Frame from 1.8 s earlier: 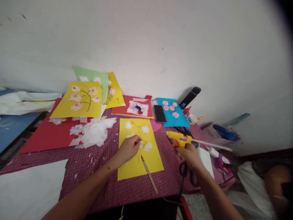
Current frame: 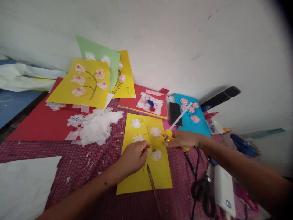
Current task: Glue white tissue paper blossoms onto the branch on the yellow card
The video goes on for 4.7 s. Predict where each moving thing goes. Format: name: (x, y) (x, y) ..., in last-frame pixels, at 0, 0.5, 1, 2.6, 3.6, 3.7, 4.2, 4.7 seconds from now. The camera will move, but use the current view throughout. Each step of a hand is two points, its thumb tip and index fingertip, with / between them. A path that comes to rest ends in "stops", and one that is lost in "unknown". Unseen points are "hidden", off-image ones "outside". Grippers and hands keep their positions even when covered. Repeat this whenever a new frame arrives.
yellow hot glue gun: (168, 136) (170, 137) (172, 139) (174, 141) (172, 152) (171, 155) (184, 151) (185, 160)
right hand: (165, 146)/(180, 150) (168, 147)/(179, 151) (170, 148)/(175, 150) (173, 150)/(172, 149) (171, 157)/(176, 157) (172, 158)/(178, 159) (182, 150)/(177, 158) (160, 201)/(154, 197)

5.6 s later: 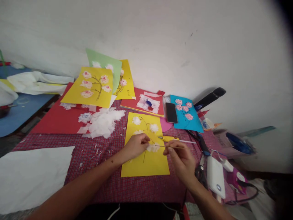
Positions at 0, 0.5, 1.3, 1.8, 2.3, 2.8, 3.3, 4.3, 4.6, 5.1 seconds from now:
pointed wooden stick: (167, 147) (161, 146) (162, 122) (160, 126) (160, 130) (159, 132) (159, 134) (159, 172) (160, 174) (150, 160)
small white tissue piece: (150, 147) (150, 147) (158, 134) (158, 138) (158, 141) (158, 144) (158, 144) hidden hidden hidden
left hand: (148, 145)/(150, 142) (150, 145)/(151, 143) (154, 136)/(158, 134) (156, 135)/(159, 137) (155, 138)/(158, 138) (155, 137)/(158, 136) (155, 137)/(158, 138) (108, 130)/(114, 128) (110, 128)/(110, 131) (107, 130)/(104, 132)
right hand: (170, 150)/(171, 149) (161, 146)/(161, 145) (163, 123)/(162, 124) (160, 126)/(161, 130) (160, 130)/(160, 134) (160, 132)/(160, 135) (159, 134)/(159, 136) (160, 174)/(157, 174) (161, 176)/(157, 177) (151, 164)/(146, 162)

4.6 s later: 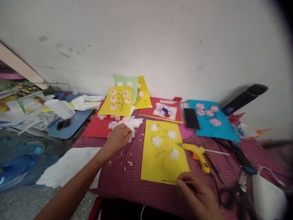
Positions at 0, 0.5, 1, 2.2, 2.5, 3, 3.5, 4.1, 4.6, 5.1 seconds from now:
pointed wooden stick: (179, 182) (167, 165) (146, 139) (143, 134) (144, 134) (144, 134) (145, 136) (148, 140) (165, 146) (163, 146)
small white tissue piece: hidden hidden hidden (131, 136) (132, 137) (132, 138) (133, 136) (137, 144) (150, 146) (152, 147)
left hand: (131, 133)/(131, 135) (128, 134)/(126, 136) (129, 136)/(130, 136) (126, 137)/(128, 130) (130, 137)/(129, 143) (129, 139)/(129, 143) (130, 139)/(128, 143) (137, 145)/(137, 143) (150, 144)/(148, 145) (153, 147)/(153, 146)
right hand: (180, 183)/(176, 184) (168, 167)/(163, 166) (140, 140)/(138, 138) (137, 134)/(140, 134) (137, 135)/(141, 134) (138, 135)/(143, 135) (137, 137)/(142, 136) (140, 145)/(144, 144) (171, 146)/(165, 150) (167, 144)/(163, 148)

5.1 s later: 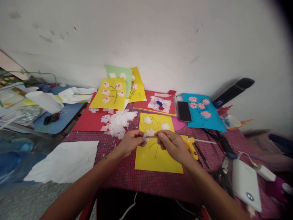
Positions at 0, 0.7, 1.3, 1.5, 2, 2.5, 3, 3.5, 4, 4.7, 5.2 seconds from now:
pointed wooden stick: (156, 137) (164, 124) (164, 126) (165, 127) (164, 128) (167, 134) (168, 137) (163, 138) (152, 138) (135, 137) (140, 133)
small white tissue piece: (146, 138) (162, 134) (166, 141) (166, 142) (166, 142) (166, 143) hidden hidden hidden hidden hidden
small white tissue piece: hidden hidden hidden hidden hidden hidden hidden (119, 136) (118, 140) (128, 141) (131, 135)
left hand: (147, 138)/(147, 138) (161, 137)/(161, 140) (163, 139)/(163, 144) (162, 139)/(163, 144) (160, 141)/(163, 144) (141, 155)/(144, 155) (119, 138)/(121, 139) (118, 136)/(120, 136) (119, 136)/(120, 141) (126, 142)/(129, 143) (119, 140)/(117, 130)
right hand: (160, 135)/(156, 139) (161, 126)/(164, 131) (163, 129)/(166, 134) (162, 130)/(167, 136) (162, 131)/(165, 136) (164, 131)/(167, 136) (167, 132)/(168, 138) (162, 135)/(162, 138) (153, 139)/(149, 139) (132, 142)/(130, 137) (136, 134)/(137, 133)

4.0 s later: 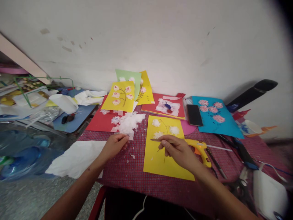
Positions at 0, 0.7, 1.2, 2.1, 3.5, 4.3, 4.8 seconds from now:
pointed wooden stick: (162, 141) (144, 139) (150, 135) (171, 167) (166, 134) stops
small white tissue piece: (128, 141) (137, 143) (140, 136) (152, 158) (170, 148) hidden hidden
left hand: (129, 137)/(129, 142) (135, 144)/(138, 144) (128, 141)/(127, 131) (153, 153)/(155, 153) (170, 147)/(172, 148) stops
right hand: (163, 142)/(158, 141) (141, 144)/(139, 139) (145, 136)/(146, 135) (174, 171)/(169, 166) (165, 137)/(168, 139) (167, 139)/(169, 140) (166, 140)/(169, 141)

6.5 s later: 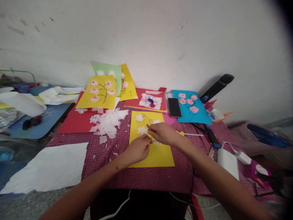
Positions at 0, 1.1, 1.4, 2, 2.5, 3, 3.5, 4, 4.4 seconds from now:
pointed wooden stick: (150, 128) (148, 130) (150, 130) (184, 158) (181, 169) stops
left hand: (147, 145)/(153, 144) (148, 146)/(154, 145) (148, 147)/(154, 145) (145, 157)/(152, 155) (157, 161)/(162, 150) (156, 159)/(161, 147) (107, 149)/(109, 148) (103, 138)/(101, 139) (103, 141)/(100, 145)
right hand: (149, 132)/(152, 134) (148, 133)/(152, 136) (149, 133)/(153, 136) (185, 161)/(182, 157) (180, 172)/(176, 166) (180, 173)/(177, 168) (177, 172)/(176, 167) stops

